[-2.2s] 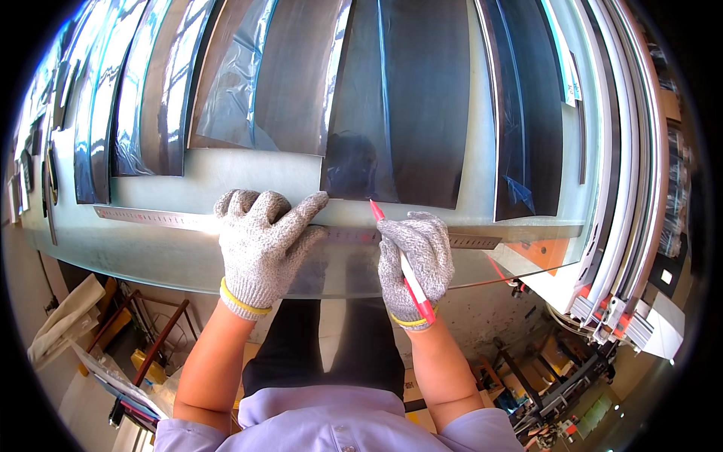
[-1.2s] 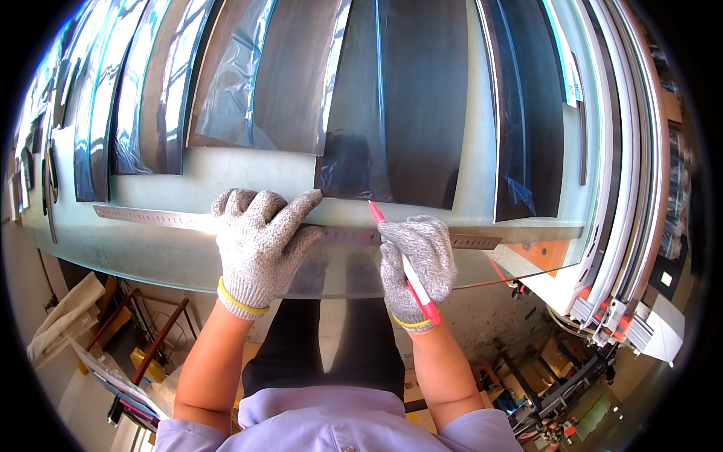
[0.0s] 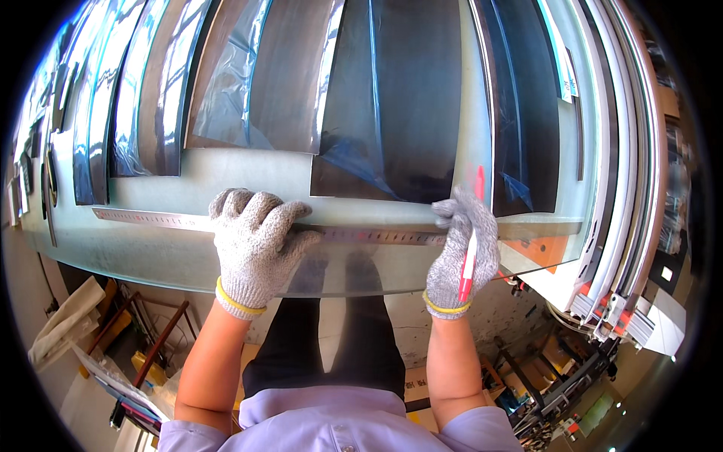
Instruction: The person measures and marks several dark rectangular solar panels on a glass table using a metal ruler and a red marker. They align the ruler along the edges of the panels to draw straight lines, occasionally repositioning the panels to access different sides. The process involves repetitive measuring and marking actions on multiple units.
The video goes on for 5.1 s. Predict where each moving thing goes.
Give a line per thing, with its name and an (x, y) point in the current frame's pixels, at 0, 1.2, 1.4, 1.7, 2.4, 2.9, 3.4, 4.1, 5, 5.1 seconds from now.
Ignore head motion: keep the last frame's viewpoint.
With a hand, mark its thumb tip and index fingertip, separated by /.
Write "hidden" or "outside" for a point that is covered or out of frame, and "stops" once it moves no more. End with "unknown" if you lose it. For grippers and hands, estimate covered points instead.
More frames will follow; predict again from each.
long steel ruler: (296, 231) (317, 178) stops
red and white marker: (472, 237) (490, 200) (489, 199) (487, 199) (488, 197) (488, 196) (500, 231) (441, 237) stops
left hand: (311, 234)/(301, 209) (297, 173)/(275, 163) (294, 171)/(272, 161) (291, 169)/(269, 159) (290, 169)/(271, 160) (298, 175)/(281, 162) (311, 175)/(290, 167) stops
right hand: (451, 212)/(454, 194) (454, 195)/(475, 183) (452, 195)/(473, 182) (451, 193)/(472, 180) (450, 192)/(472, 178) (451, 193)/(472, 179) (485, 230)/(486, 192) (408, 207)/(415, 204) stops

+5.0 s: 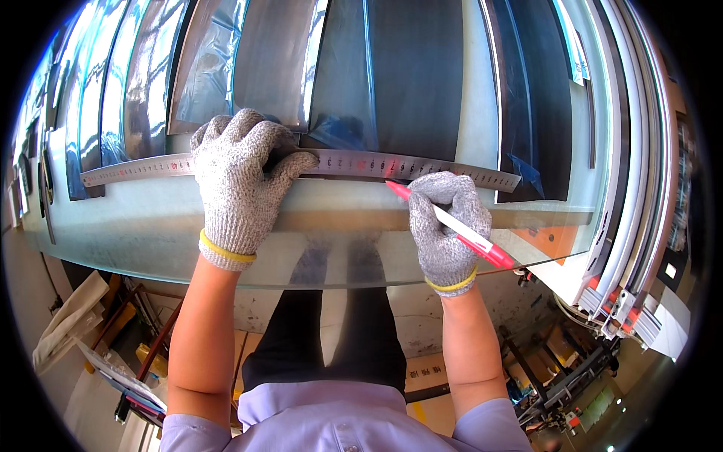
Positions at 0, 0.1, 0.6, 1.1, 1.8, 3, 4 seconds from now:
long steel ruler: (305, 162) (306, 162) (298, 161) (276, 161) (277, 164) (299, 163) (234, 236)
red and white marker: (451, 223) (448, 221) (430, 237) (373, 225) (371, 229) (404, 290) (436, 198)
left hand: (309, 158)/(283, 150) (309, 159)/(283, 149) (297, 152)/(287, 144) (303, 152)/(291, 141) (300, 155)/(288, 145) (292, 155)/(283, 149) (240, 235)/(223, 227)
right hand: (412, 193)/(418, 190) (409, 193)/(417, 192) (389, 205)/(392, 193) (333, 196)/(333, 183) (326, 202)/(328, 188) (366, 276)/(369, 250) (414, 186)/(419, 145)

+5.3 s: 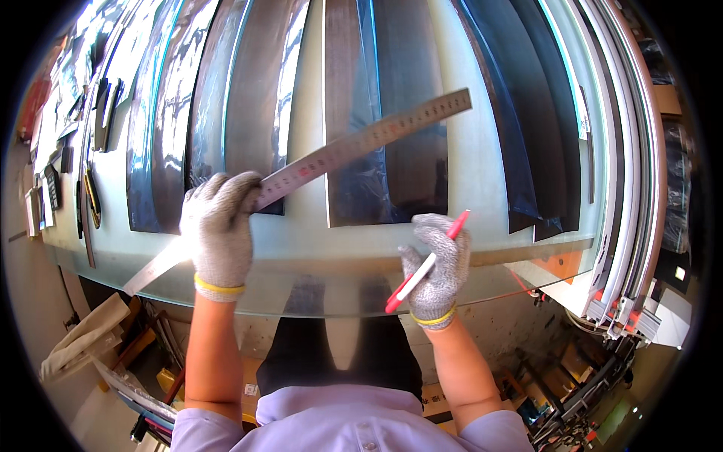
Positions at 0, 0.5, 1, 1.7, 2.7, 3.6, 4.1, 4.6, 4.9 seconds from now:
long steel ruler: (269, 190) (204, 244) (208, 242) (228, 241) (320, 224) (335, 212) stops
red and white marker: (428, 263) (408, 217) (407, 216) (375, 211) (482, 219) stops
dark solar panel with blue film: (383, 111) (380, 95) (382, 97) (377, 100) (385, 136) stops
left hand: (244, 194)/(249, 180) (185, 247)/(186, 240) (190, 244)/(192, 237) (210, 240)/(213, 234) (319, 223)/(307, 211) (319, 203)/(302, 203) (313, 200)/(299, 201) (318, 198)/(303, 200) (316, 204)/(304, 201)
right hand: (402, 247)/(422, 232) (389, 203)/(402, 182) (384, 202)/(402, 181) (361, 204)/(372, 180) (459, 205)/(472, 198) (456, 210)/(469, 195) stops

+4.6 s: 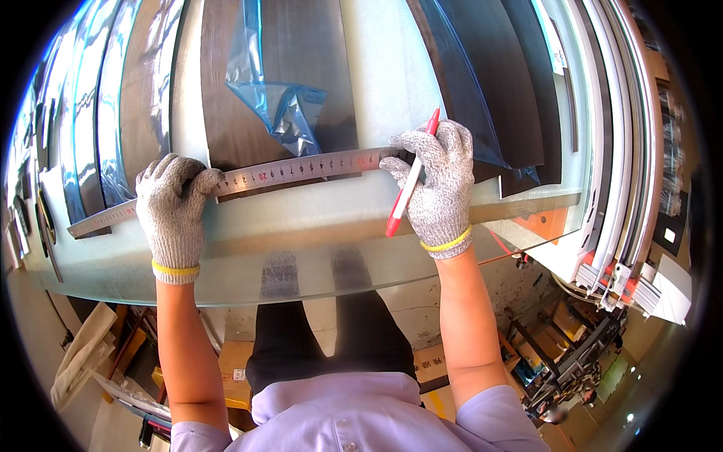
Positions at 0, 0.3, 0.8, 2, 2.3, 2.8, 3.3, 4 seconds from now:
red and white marker: (413, 174) (416, 174) (418, 173) (371, 235) (358, 222) (356, 226) (355, 222) (304, 239)
left hand: (213, 171)/(200, 177) (212, 179)/(199, 177) (222, 183)/(203, 181) (232, 180)/(208, 182) stops
right hand: (381, 166)/(396, 141) (384, 165)/(399, 143) (387, 164)/(400, 143) (328, 208)/(332, 178) (318, 194)/(316, 190) (314, 198)/(312, 194) (316, 196)/(315, 195) (267, 221)/(264, 204)

